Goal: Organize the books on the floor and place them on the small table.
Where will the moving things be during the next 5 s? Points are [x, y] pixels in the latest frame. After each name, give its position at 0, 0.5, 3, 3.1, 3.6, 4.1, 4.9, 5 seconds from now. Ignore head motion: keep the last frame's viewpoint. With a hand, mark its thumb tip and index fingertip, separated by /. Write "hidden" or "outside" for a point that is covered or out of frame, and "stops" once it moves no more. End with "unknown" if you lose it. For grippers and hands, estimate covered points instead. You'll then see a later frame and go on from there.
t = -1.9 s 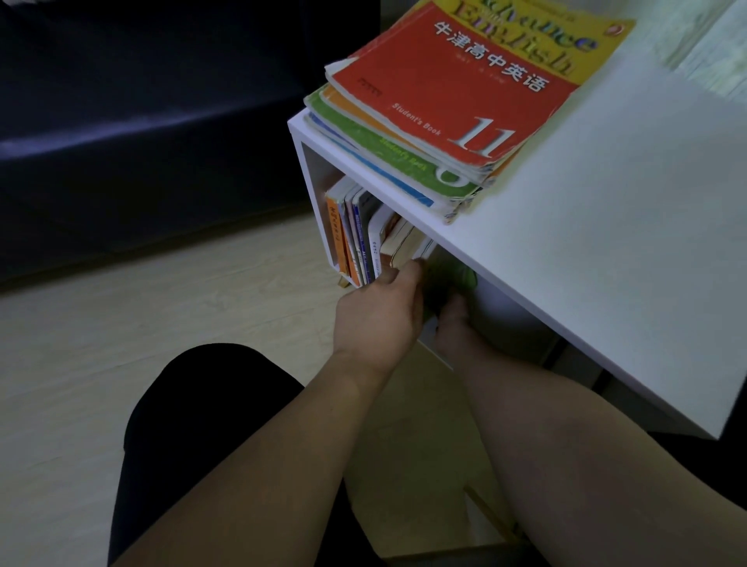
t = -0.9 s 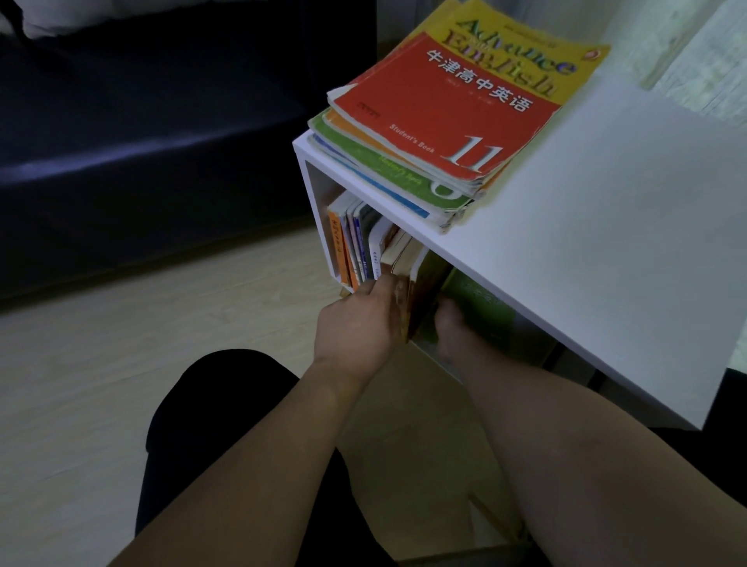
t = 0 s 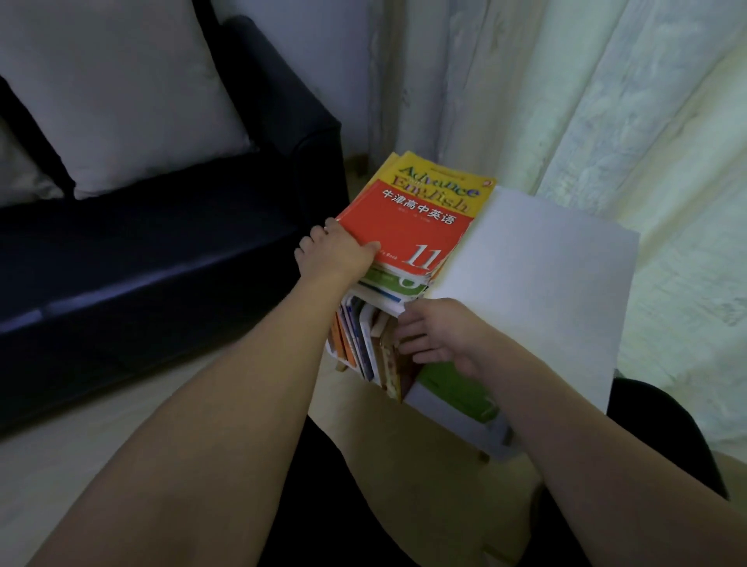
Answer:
red English textbook number 11: [413, 215] [427, 238] [412, 353] [412, 354] [429, 384] [429, 384] [429, 384] hidden
orange English textbook number 5: hidden [406, 217] [406, 217] [406, 217] [409, 217] [406, 270] [415, 420] [427, 409]
left hand: [377, 240]/[331, 223] [380, 297]/[377, 277] [394, 351]/[388, 355] [378, 344]/[375, 349] [397, 248]/[342, 227] [385, 352]/[380, 335] [376, 404]/[376, 411] [392, 390]/[392, 394]
right hand: [404, 311]/[396, 325] [408, 304]/[400, 307] [414, 372]/[413, 377] [406, 375]/[397, 381] [396, 322]/[389, 331] [408, 342]/[402, 327] [430, 414]/[419, 431] [435, 406]/[422, 416]

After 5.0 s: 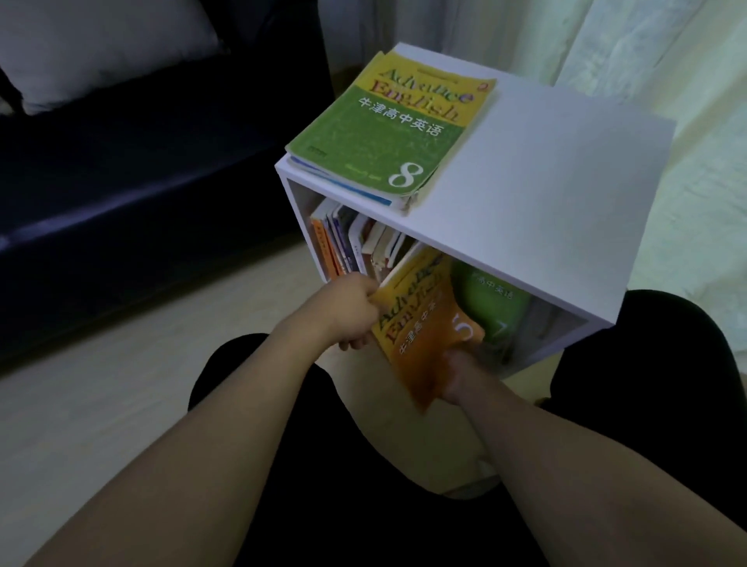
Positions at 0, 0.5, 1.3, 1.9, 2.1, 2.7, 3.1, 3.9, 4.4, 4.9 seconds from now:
orange English textbook number 5: [423, 325] [426, 279] [415, 267] hidden hidden hidden hidden hidden hidden hidden
green English textbook number 8: [392, 126] [392, 126] [402, 123] [413, 139] [407, 189] [419, 326] [431, 283] [420, 278] [418, 276] [401, 284]
left hand: [384, 303]/[384, 309] [401, 280]/[401, 272] [357, 147]/[317, 131] [358, 189]/[355, 170] [349, 266]/[348, 245] [373, 326]/[372, 337] [415, 278]/[412, 289] [399, 290]/[401, 296] [384, 280]/[388, 286] [356, 163]/[312, 163]
right hand: [433, 324]/[420, 337] [424, 315]/[417, 317] [406, 287]/[400, 296] [395, 218]/[374, 230] [390, 266]/[389, 245] [429, 346]/[420, 347] [443, 311]/[439, 307] [414, 303]/[405, 303] [417, 295]/[405, 294] [403, 263]/[396, 264]

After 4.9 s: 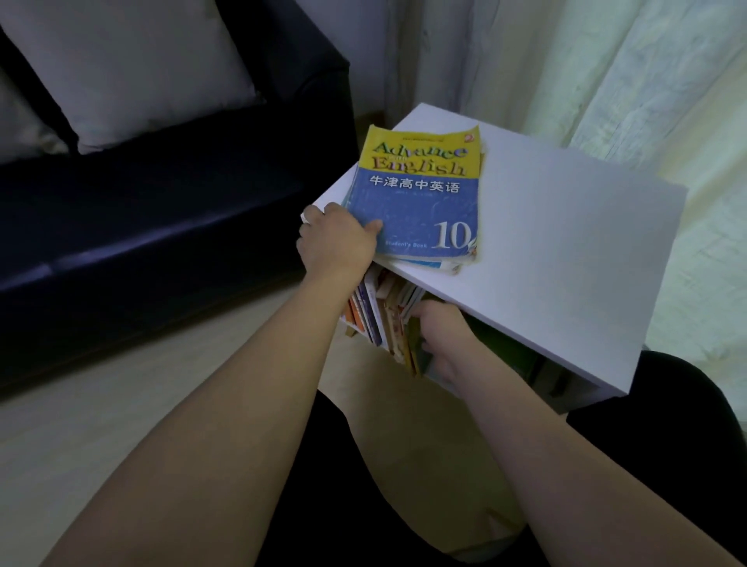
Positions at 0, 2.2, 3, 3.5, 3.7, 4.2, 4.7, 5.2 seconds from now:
dark blue English textbook number 10: [414, 193] [443, 338] [427, 327] stops
light blue English textbook number 9: [426, 264] [426, 264] [414, 204] [399, 240] [386, 280] [417, 388] [439, 334] [436, 334]
left hand: [377, 218]/[335, 215] [424, 327]/[420, 327] [344, 247]/[339, 254] [361, 324]/[360, 324] [339, 284]/[330, 285] [376, 366]/[372, 378] [417, 321]/[416, 303] [419, 311]/[415, 300]
right hand: [417, 314]/[410, 313] [450, 369]/[444, 368] [424, 338]/[417, 337] [399, 314]/[397, 298] [416, 362]/[413, 332] [453, 394]/[433, 393] [449, 343]/[445, 342] [434, 345]/[428, 346]

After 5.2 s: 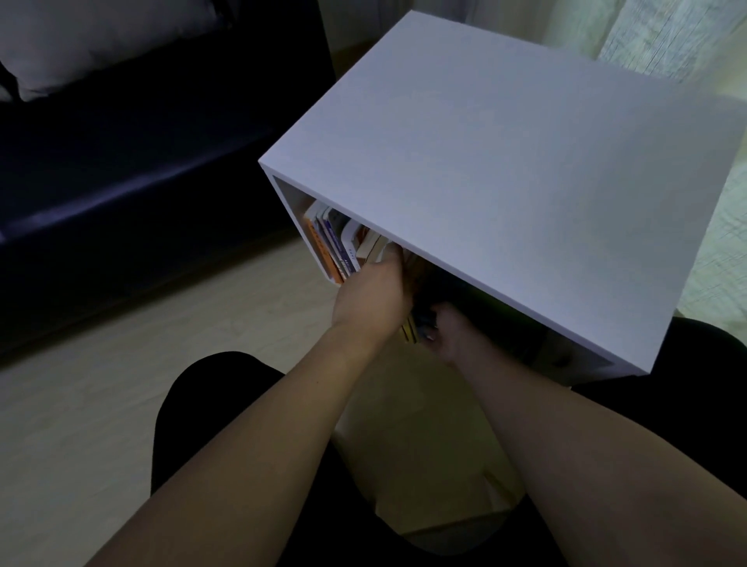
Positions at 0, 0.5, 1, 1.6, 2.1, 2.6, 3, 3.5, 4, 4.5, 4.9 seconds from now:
dark blue English textbook number 10: [409, 292] [409, 292] [409, 292] [407, 299] [405, 305] [393, 317] [383, 316] [313, 317] [179, 229] outside outside
light blue English textbook number 9: [425, 298] [435, 295] [437, 293] [438, 300] [424, 308] [421, 312] [424, 299] [418, 325] [308, 382] [363, 153] [596, 105]
left hand: [402, 273]/[398, 260] [389, 279]/[384, 277] [329, 304]/[329, 284] [389, 307]/[400, 260] [391, 307]/[399, 299] [377, 318]/[367, 331] [354, 313]/[363, 305] [278, 262]/[287, 251] [80, 126]/[70, 104] unknown
right hand: [426, 309]/[418, 311] [433, 319]/[428, 320] [416, 320]/[430, 291] [458, 317]/[455, 299] [416, 268]/[409, 277] [396, 276]/[408, 259] [414, 292]/[429, 264] [433, 325]/[416, 298] [344, 327]/[324, 287] outside outside

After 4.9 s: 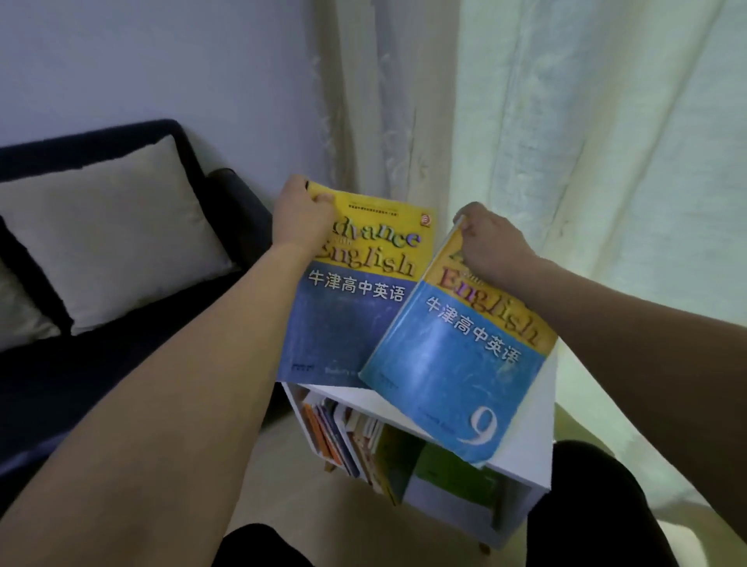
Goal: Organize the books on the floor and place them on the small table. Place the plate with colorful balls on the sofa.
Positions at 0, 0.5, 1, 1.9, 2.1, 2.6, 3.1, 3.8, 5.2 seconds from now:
dark blue English textbook number 10: [356, 290] [366, 333] [360, 337] [364, 329] [364, 329] [364, 329] [364, 329] hidden hidden
light blue English textbook number 9: [465, 341] [457, 362] [467, 363] [468, 356] [468, 356] [468, 356] [468, 356] hidden hidden
left hand: [323, 191]/[315, 191] [394, 335]/[377, 314] [385, 338]/[369, 314] [391, 344]/[377, 320] [378, 333]/[364, 310] [323, 237]/[306, 213] [478, 245]/[447, 182] unknown
right hand: [471, 225]/[460, 219] [430, 337]/[443, 315] [414, 350]/[432, 319] [415, 349]/[432, 319] [432, 341]/[449, 313] [505, 246]/[510, 211] unknown

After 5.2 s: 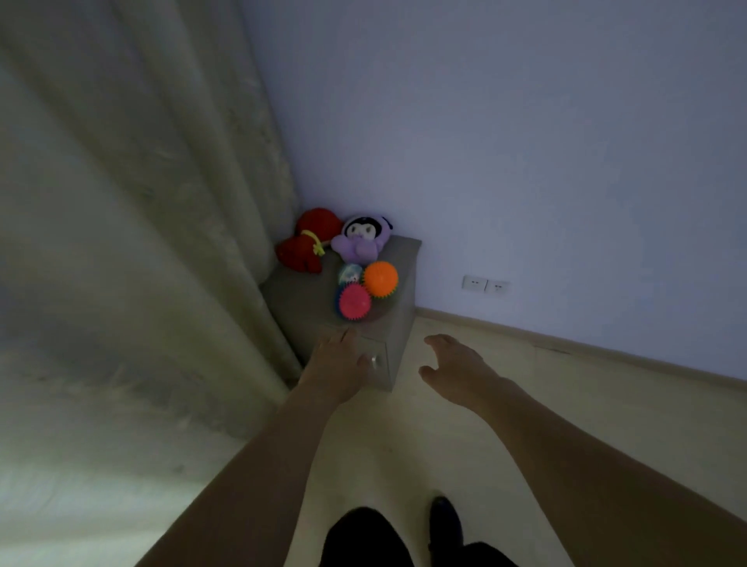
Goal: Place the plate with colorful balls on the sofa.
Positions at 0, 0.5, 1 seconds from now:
left hand: [366, 354]/[353, 325] [326, 268]/[316, 262] [331, 275]/[327, 284]
right hand: [422, 366]/[426, 333] [390, 255]/[401, 256] [383, 251]/[387, 263]

